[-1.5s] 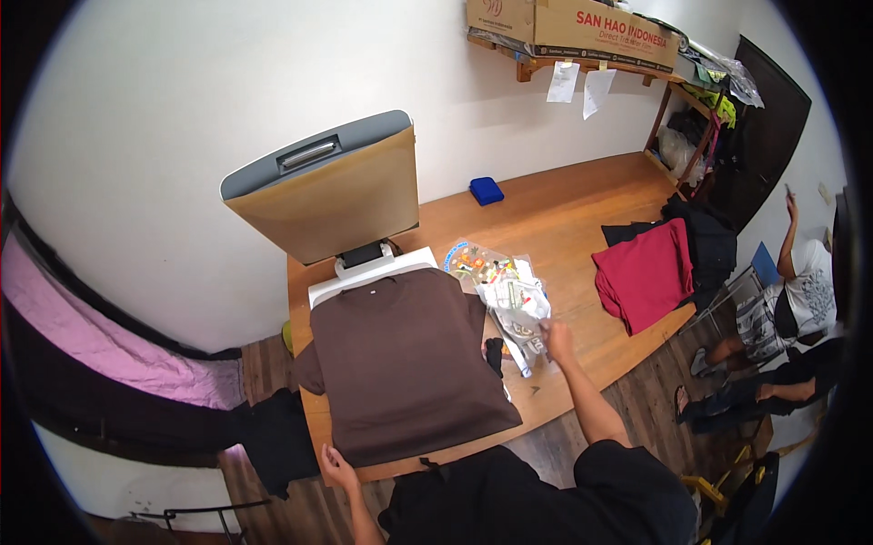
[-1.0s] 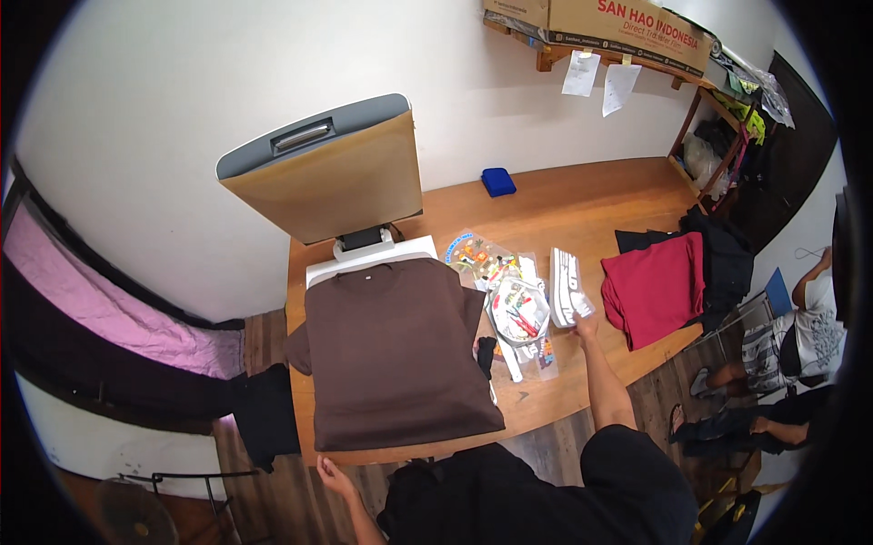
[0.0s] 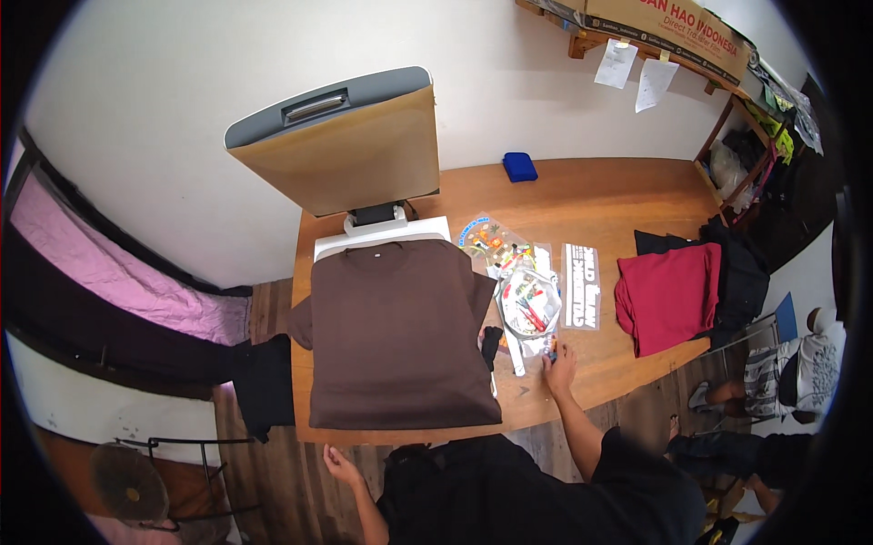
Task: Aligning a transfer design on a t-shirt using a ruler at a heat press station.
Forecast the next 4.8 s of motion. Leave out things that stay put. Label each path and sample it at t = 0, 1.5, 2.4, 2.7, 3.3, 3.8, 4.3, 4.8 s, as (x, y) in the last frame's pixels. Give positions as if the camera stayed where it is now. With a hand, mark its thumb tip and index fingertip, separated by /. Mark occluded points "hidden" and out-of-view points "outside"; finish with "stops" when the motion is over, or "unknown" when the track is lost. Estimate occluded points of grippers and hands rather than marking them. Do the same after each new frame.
colorful TEACHER transfer film: hidden (503, 327) (403, 319) (405, 320) (400, 315) (396, 314) stops
metal ruler: (513, 350) (513, 350) (513, 350) (513, 350) (513, 350) (513, 350) (513, 350) (506, 316)
left hand: (326, 445)/(323, 442) (304, 387)/(301, 379) (369, 332)/(363, 314) (381, 352)/(377, 331) (382, 344)/(376, 323) (382, 345)/(370, 320) (383, 339)/(375, 318) (365, 334)/(361, 321)
right hand: (541, 350)/(552, 337) (497, 322)/(507, 312) (425, 301)/(431, 286) (438, 321)/(449, 304) (398, 328)/(397, 315) (407, 335)/(408, 316) (391, 333)/(388, 312) (522, 338)/(524, 336)

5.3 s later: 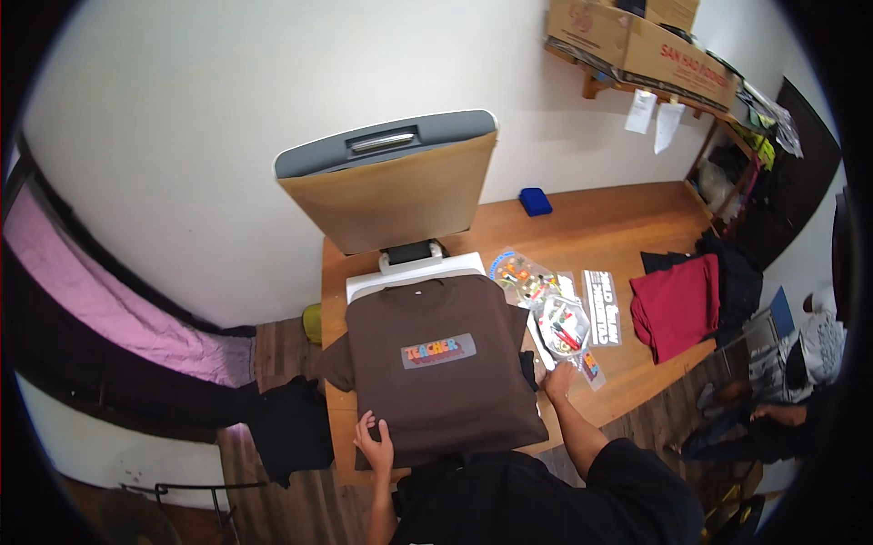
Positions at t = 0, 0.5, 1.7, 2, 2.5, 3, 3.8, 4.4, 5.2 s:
metal ruler: (542, 345) (506, 340) (435, 378) stops
left hand: (381, 422)/(371, 413) (397, 406)/(390, 396) (431, 386)/(427, 342) (429, 390)/(425, 343) (426, 390)/(408, 360) (425, 378)/(416, 328) (428, 383)/(418, 331) (422, 389)/(412, 360) (418, 378)/(411, 349)
right hand: (549, 370)/(560, 365) (507, 386)/(518, 365) (455, 360)/(447, 345) (455, 360)/(449, 346) (455, 359)/(451, 344) (428, 434)/(438, 405) (434, 369)/(427, 353) (449, 369)/(446, 351) (446, 372)/(445, 355)

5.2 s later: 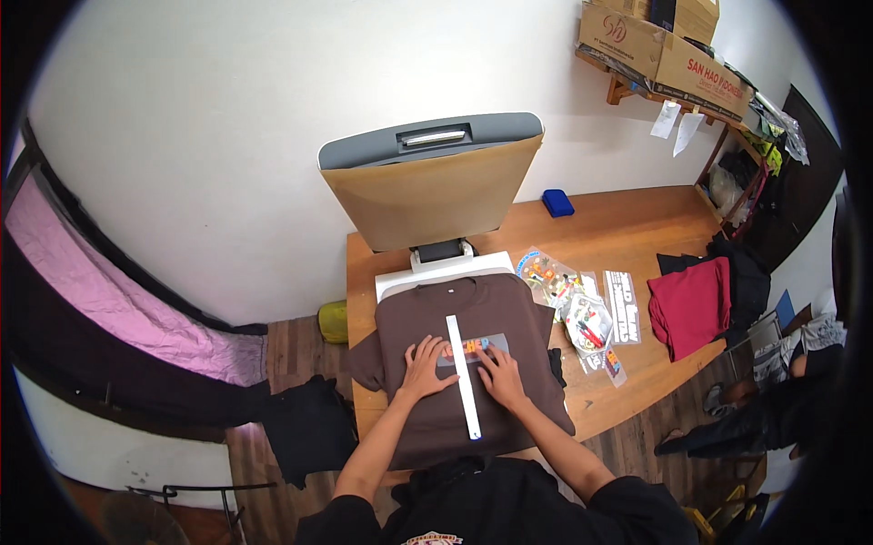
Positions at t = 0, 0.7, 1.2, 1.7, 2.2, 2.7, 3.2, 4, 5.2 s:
left hand: (451, 376)/(444, 347) (443, 365)/(440, 342) (435, 377)/(433, 361) (437, 376)/(436, 361) unknown
right hand: (479, 369)/(478, 352) (479, 368)/(478, 351) (496, 379)/(495, 363) (492, 365)/(490, 359) (489, 360)/(492, 358) (559, 339)/(557, 344) (488, 357)/(491, 355) (539, 344)/(541, 344) (537, 372)/(544, 364)

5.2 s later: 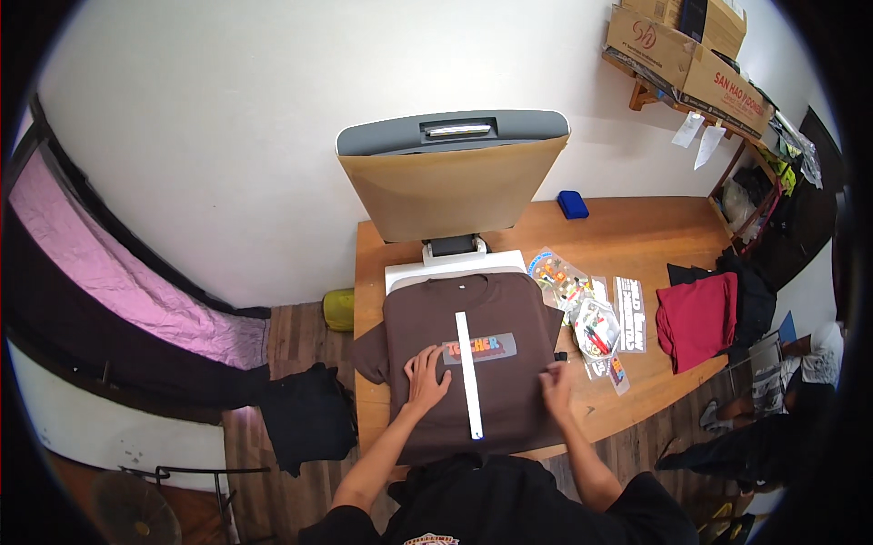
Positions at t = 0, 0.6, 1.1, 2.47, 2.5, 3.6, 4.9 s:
left hand: (443, 369)/(438, 348) (464, 376)/(456, 328) (466, 377)/(456, 330) unknown
right hand: (542, 374)/(550, 367) (487, 374)/(489, 357) (484, 362)/(479, 350) stops

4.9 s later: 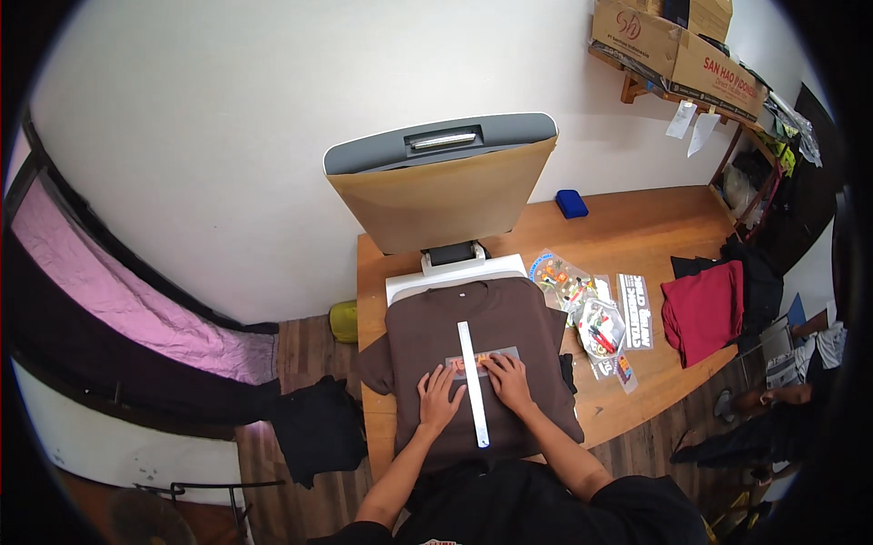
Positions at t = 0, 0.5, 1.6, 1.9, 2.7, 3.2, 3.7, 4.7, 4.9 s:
metal ruler: (473, 384) (473, 384) (473, 384) (473, 384) (473, 384) (473, 384) (473, 384) (461, 371) (445, 385)
right hand: (487, 372)/(483, 361) (488, 372)/(483, 360) (490, 374)/(484, 360) (488, 387)/(485, 372) (488, 387)/(489, 369) (497, 384)/(501, 366) (497, 384)/(499, 367) (508, 402)/(504, 383) (493, 388)/(481, 374)

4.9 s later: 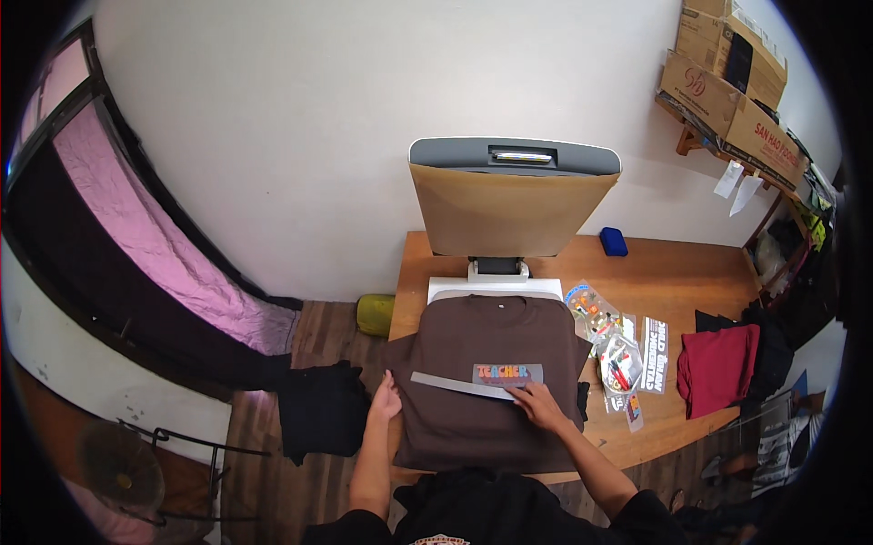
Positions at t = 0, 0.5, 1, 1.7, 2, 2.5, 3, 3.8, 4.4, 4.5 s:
metal ruler: (468, 388) (453, 385) (457, 382) (456, 381) (456, 381) (456, 381) (457, 381) (536, 385) stops
left hand: (385, 368)/(399, 370) (401, 388)/(388, 373) (403, 380)/(385, 370) (402, 379)/(382, 370) (402, 379)/(381, 371) (402, 378)/(380, 371) (404, 380)/(385, 378) (474, 400)/(471, 387) (504, 408)/(492, 384) (504, 407)/(491, 384)
right hand: (512, 400)/(505, 385) (500, 389)/(489, 377) (511, 388)/(496, 377) (504, 394)/(495, 379) (503, 394)/(495, 378) (503, 392)/(496, 378) (505, 389)/(497, 373) (583, 388)/(575, 377) (572, 382)/(563, 373) (572, 382)/(563, 373)

